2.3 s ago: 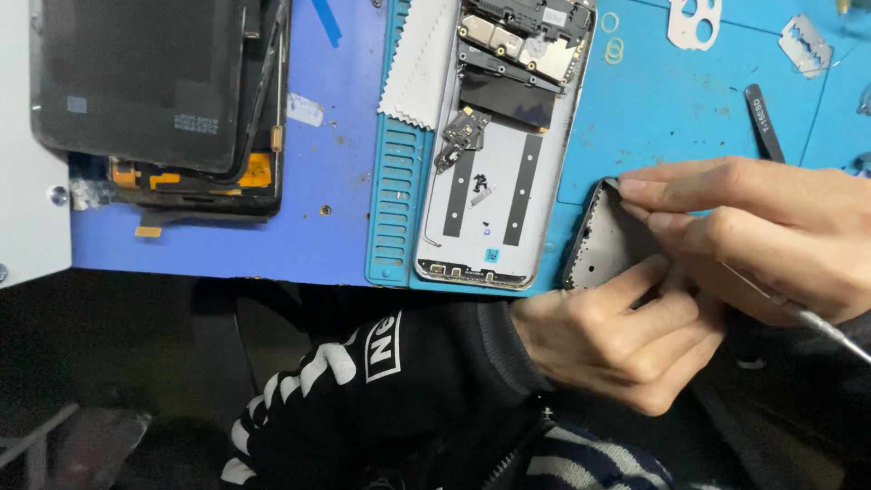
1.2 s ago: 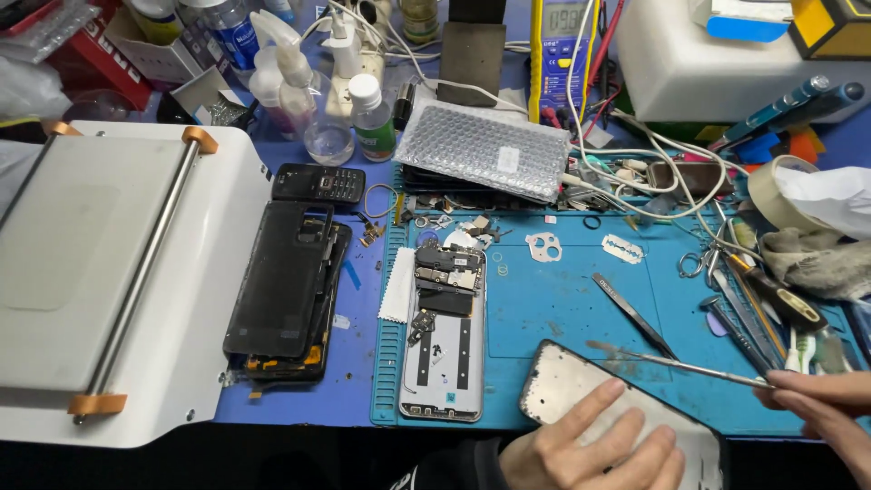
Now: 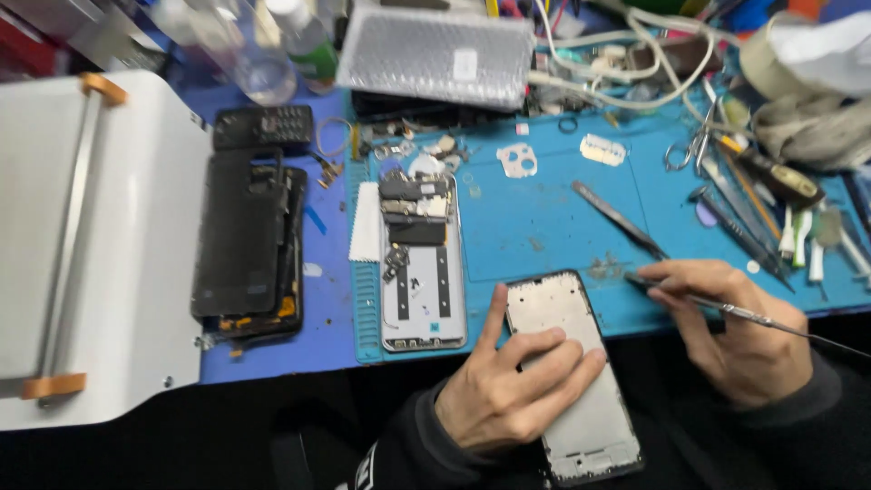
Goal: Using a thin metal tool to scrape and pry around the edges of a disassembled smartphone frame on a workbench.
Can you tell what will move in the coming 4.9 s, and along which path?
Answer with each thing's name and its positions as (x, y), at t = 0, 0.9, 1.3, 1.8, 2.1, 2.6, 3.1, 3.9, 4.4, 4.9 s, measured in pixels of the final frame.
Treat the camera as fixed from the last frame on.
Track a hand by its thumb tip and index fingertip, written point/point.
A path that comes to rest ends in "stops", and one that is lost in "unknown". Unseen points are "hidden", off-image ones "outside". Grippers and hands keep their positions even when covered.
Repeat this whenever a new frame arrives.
thin metal scraping tool: (753, 318) (696, 374) (678, 392) (711, 384) (716, 386) (714, 384) (720, 384) (730, 381) (722, 381) (692, 361)
left hand: (567, 380)/(596, 353) (582, 377)/(592, 348) (582, 380)/(594, 352) (584, 394)/(592, 366) (583, 388)/(589, 364) (579, 399)/(587, 370) (580, 398)/(586, 372) (580, 388)/(584, 367) (576, 395)/(580, 370) (576, 397)/(580, 370)
right hand: (661, 297)/(667, 276) (612, 323)/(610, 318) (634, 321)/(619, 298) (639, 343)/(610, 323) (644, 351)/(615, 328) (648, 352)/(619, 325) (637, 343)/(618, 330) (653, 347)/(621, 326) (632, 341)/(620, 333) (635, 349)/(611, 331)

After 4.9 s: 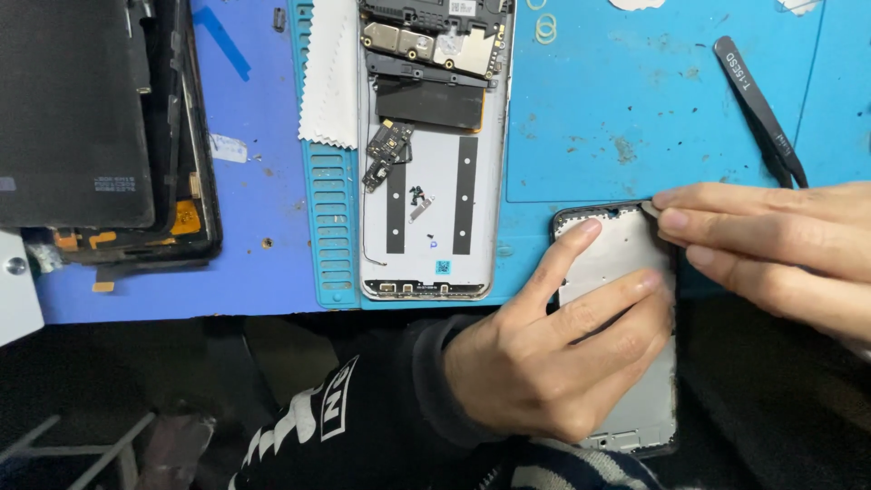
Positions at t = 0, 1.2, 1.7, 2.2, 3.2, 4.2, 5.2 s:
thin metal scraping tool: (817, 320) (860, 311) (856, 343) (844, 348) (833, 342) (821, 352) (826, 351)
left hand: (635, 349)/(651, 314) (636, 337)/(662, 327) (622, 327)/(655, 306) (623, 334)/(646, 314) (619, 335)/(644, 317) (614, 343)/(641, 318) (616, 343)/(630, 326)
right hand: (717, 278)/(697, 253) (727, 243)/(711, 243) (725, 265)/(725, 238) (717, 270)/(701, 248) (703, 259)/(697, 243) (691, 276)/(680, 254) (701, 264)/(691, 237)

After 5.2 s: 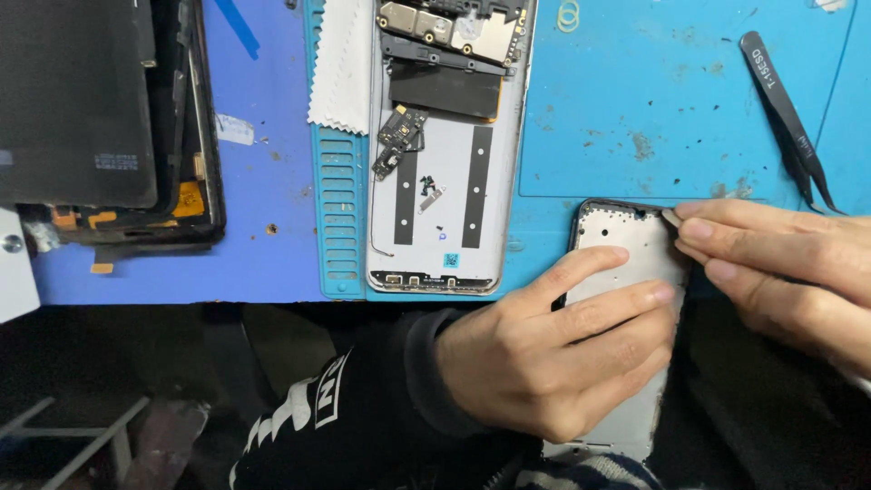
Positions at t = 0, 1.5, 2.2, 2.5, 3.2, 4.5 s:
thin metal scraping tool: (841, 370) (827, 340) (826, 340) (834, 358) (828, 361) (834, 368)

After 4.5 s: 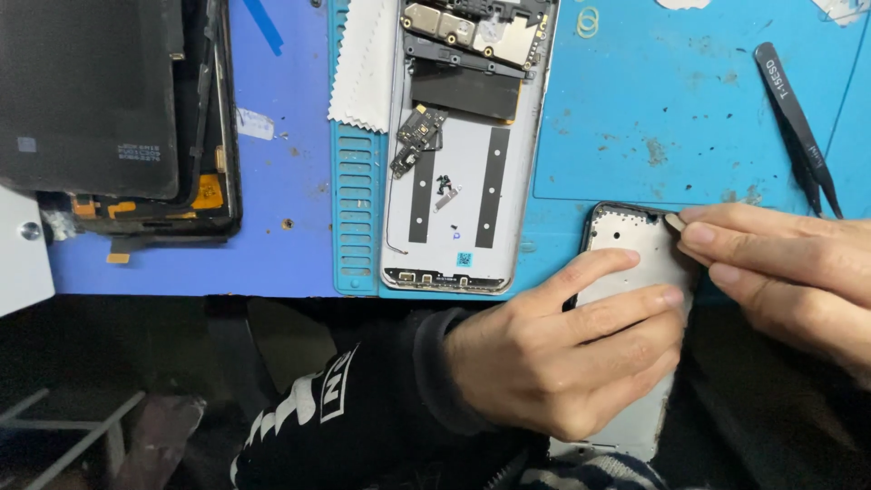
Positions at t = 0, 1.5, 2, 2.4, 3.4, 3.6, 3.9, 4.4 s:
silver phone midframe with black rim: (625, 332) (624, 334) (627, 332) (642, 334) (652, 319) (651, 315) (654, 320) (642, 370)
thin metal scraping tool: (847, 370) (846, 373) (837, 353) (795, 333) (697, 287) (728, 286) (849, 221) outside
left hand: (638, 353)/(661, 341) (633, 356)/(657, 341) (638, 353)/(662, 338) (669, 351)/(687, 337) (667, 363)/(677, 356) (660, 357)/(665, 352) (661, 357)/(665, 362) (675, 371)/(693, 363)
right hand: (726, 275)/(716, 254) (717, 285)/(708, 260) (730, 285)/(738, 277) unknown

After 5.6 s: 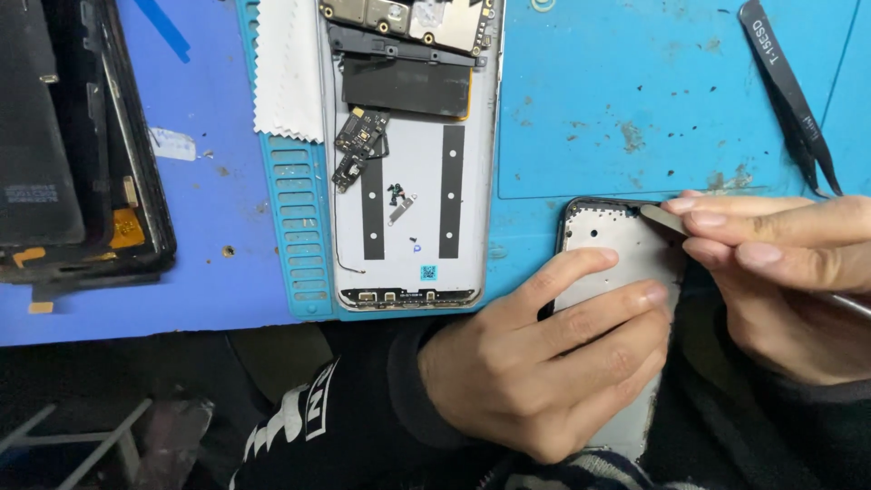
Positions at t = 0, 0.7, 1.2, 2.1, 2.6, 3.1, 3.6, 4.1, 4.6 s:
silver phone midframe with black rim: (608, 335) (607, 345) (604, 346) (603, 351) (609, 359) (603, 262) (604, 268) (605, 280) (616, 312)
thin metal scraping tool: (830, 299) (820, 310) (814, 305) (819, 305) (830, 313) (836, 301) (837, 313) (829, 313) (831, 321)
left hand: (620, 357)/(644, 338) (612, 365)/(638, 344) (614, 370)/(644, 347) (621, 376)/(642, 352) (631, 381)/(647, 356) (587, 297)/(634, 292) (589, 298)/(634, 283) (596, 315)/(633, 306) (617, 341)/(654, 341)
right hand: (710, 229)/(737, 251) (695, 250)/(717, 243) (689, 242)/(710, 254) (692, 248)/(719, 263) (694, 245)/(735, 260) (719, 238)/(762, 250) (717, 241)/(761, 261) (710, 250)/(756, 270) (707, 260)/(764, 272)

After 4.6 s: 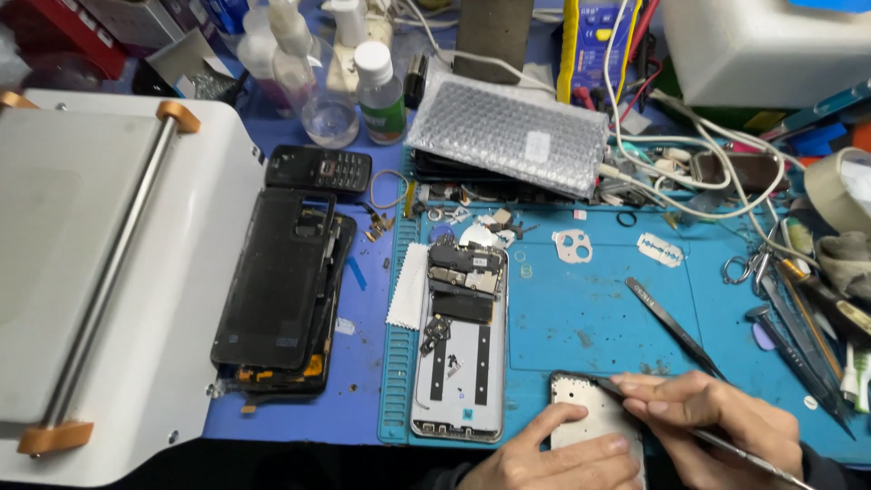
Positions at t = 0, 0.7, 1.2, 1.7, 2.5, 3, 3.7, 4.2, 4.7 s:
silver phone midframe with black rim: (597, 451) (581, 460) (580, 457) (579, 459) (580, 461) (579, 460) (579, 462) (580, 463) (593, 471)
left hand: (603, 476)/(627, 473) (595, 474)/(603, 456) (589, 474)/(604, 454) (594, 475)/(600, 456) (595, 478)/(601, 459) (596, 478)/(602, 459) (594, 476)/(601, 458) (596, 479)/(600, 459) (611, 481)/(620, 468)

